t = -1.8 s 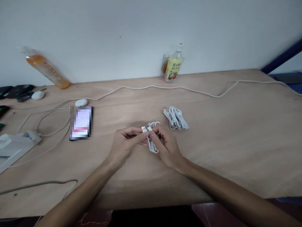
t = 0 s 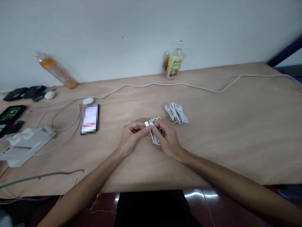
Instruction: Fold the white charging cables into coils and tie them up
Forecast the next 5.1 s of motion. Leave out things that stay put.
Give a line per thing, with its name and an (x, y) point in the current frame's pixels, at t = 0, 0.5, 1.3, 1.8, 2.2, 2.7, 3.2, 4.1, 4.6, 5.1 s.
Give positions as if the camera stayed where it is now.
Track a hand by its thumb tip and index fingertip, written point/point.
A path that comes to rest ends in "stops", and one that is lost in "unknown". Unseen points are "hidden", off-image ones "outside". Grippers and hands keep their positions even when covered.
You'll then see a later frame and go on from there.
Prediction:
white USB charging cable: (154, 131) (155, 131) (155, 132) (155, 131) (155, 131) (155, 131) (155, 131) (148, 129) stops
left hand: (154, 128)/(149, 128) (155, 128)/(150, 129) (156, 130)/(150, 129) (156, 130)/(151, 129) (157, 130)/(152, 129) (156, 129)/(150, 129) (154, 129)/(149, 123) (150, 121)/(157, 123) stops
right hand: (151, 127)/(155, 134) (152, 127)/(156, 135) (152, 127)/(156, 136) (152, 128)/(156, 136) (152, 127)/(156, 136) (152, 127)/(156, 135) (153, 124)/(155, 132) (154, 119)/(145, 119) (157, 117)/(152, 130) (147, 128)/(149, 134)

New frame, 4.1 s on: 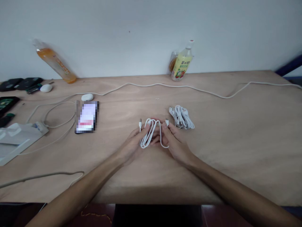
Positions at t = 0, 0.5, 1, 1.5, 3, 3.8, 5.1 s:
white USB charging cable: (151, 132) (151, 132) (153, 132) (153, 125) stops
left hand: (155, 124)/(161, 127) (155, 124)/(162, 125) (153, 124)/(161, 126) (145, 120)/(155, 120) (138, 127)/(151, 119) (143, 125)/(150, 119) (142, 125)/(149, 122)
right hand: (159, 122)/(148, 121) (163, 120)/(155, 134) (150, 131)/(151, 138) (156, 122)/(152, 128) (157, 120)/(153, 123) (160, 119)/(153, 125) (157, 124)/(157, 121)

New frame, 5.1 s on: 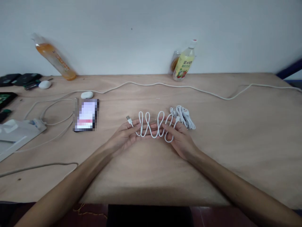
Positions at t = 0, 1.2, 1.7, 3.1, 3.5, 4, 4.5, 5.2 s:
left hand: (143, 125)/(150, 122) (144, 125)/(151, 123) (146, 127)/(151, 122) (145, 123)/(154, 119) (144, 124)/(158, 121) (146, 124)/(156, 119) (144, 125)/(157, 121) (138, 133)/(155, 123)
right hand: (159, 124)/(158, 121) (158, 125)/(160, 126) (157, 125)/(159, 126) (157, 126)/(151, 126) (156, 128)/(150, 128) (155, 128)/(150, 127) (159, 122)/(151, 127) (163, 119)/(152, 124)

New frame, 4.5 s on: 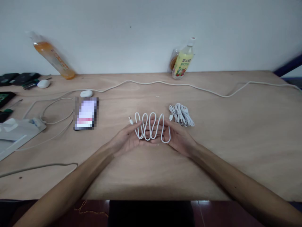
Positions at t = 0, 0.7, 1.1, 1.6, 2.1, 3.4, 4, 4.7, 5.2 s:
left hand: (144, 122)/(156, 118) (138, 130)/(154, 121) (138, 131)/(155, 121) (139, 131)/(156, 121) (139, 131)/(156, 120) (154, 136)/(157, 121) (154, 138)/(155, 128) (153, 135)/(155, 126) (153, 134)/(155, 127)
right hand: (159, 119)/(150, 125) (163, 116)/(151, 121) (163, 117)/(151, 120) (163, 116)/(150, 119) (162, 116)/(151, 121) (162, 118)/(158, 136) (151, 130)/(151, 132) (154, 127)/(149, 134) (152, 126)/(150, 135)

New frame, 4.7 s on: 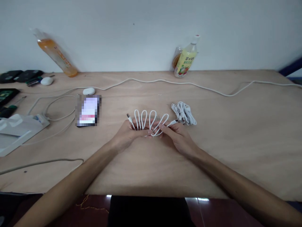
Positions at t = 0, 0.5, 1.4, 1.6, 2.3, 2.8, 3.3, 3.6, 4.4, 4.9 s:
left hand: (155, 133)/(157, 124) (155, 132)/(157, 125) (157, 134)/(158, 124) (157, 134)/(158, 124) (154, 127)/(157, 123) (141, 112)/(158, 121) (153, 126)/(158, 124) (157, 134)/(158, 125) stops
right hand: (156, 124)/(151, 132) (155, 123)/(152, 133) (155, 123)/(154, 127) (156, 123)/(154, 127) (157, 123)/(155, 125) (157, 122)/(156, 125) (156, 124)/(155, 126) stops

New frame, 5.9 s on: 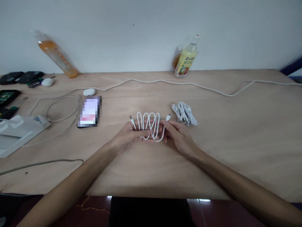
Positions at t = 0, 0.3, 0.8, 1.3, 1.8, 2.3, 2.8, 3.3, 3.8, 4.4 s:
left hand: (157, 134)/(159, 124) (154, 129)/(159, 124) (135, 108)/(159, 123) (132, 109)/(158, 121) (132, 109)/(156, 119) (130, 109)/(153, 113) (128, 108)/(152, 113) (127, 107)/(154, 115) (132, 110)/(155, 116) (133, 110)/(154, 115)
right hand: (160, 121)/(157, 132) (160, 120)/(156, 130) (161, 119)/(157, 127) (164, 118)/(160, 128) (165, 118)/(161, 127) (167, 115)/(164, 125) (167, 115)/(164, 125) (170, 114)/(166, 123) (171, 113)/(166, 122) (167, 115)/(164, 124)

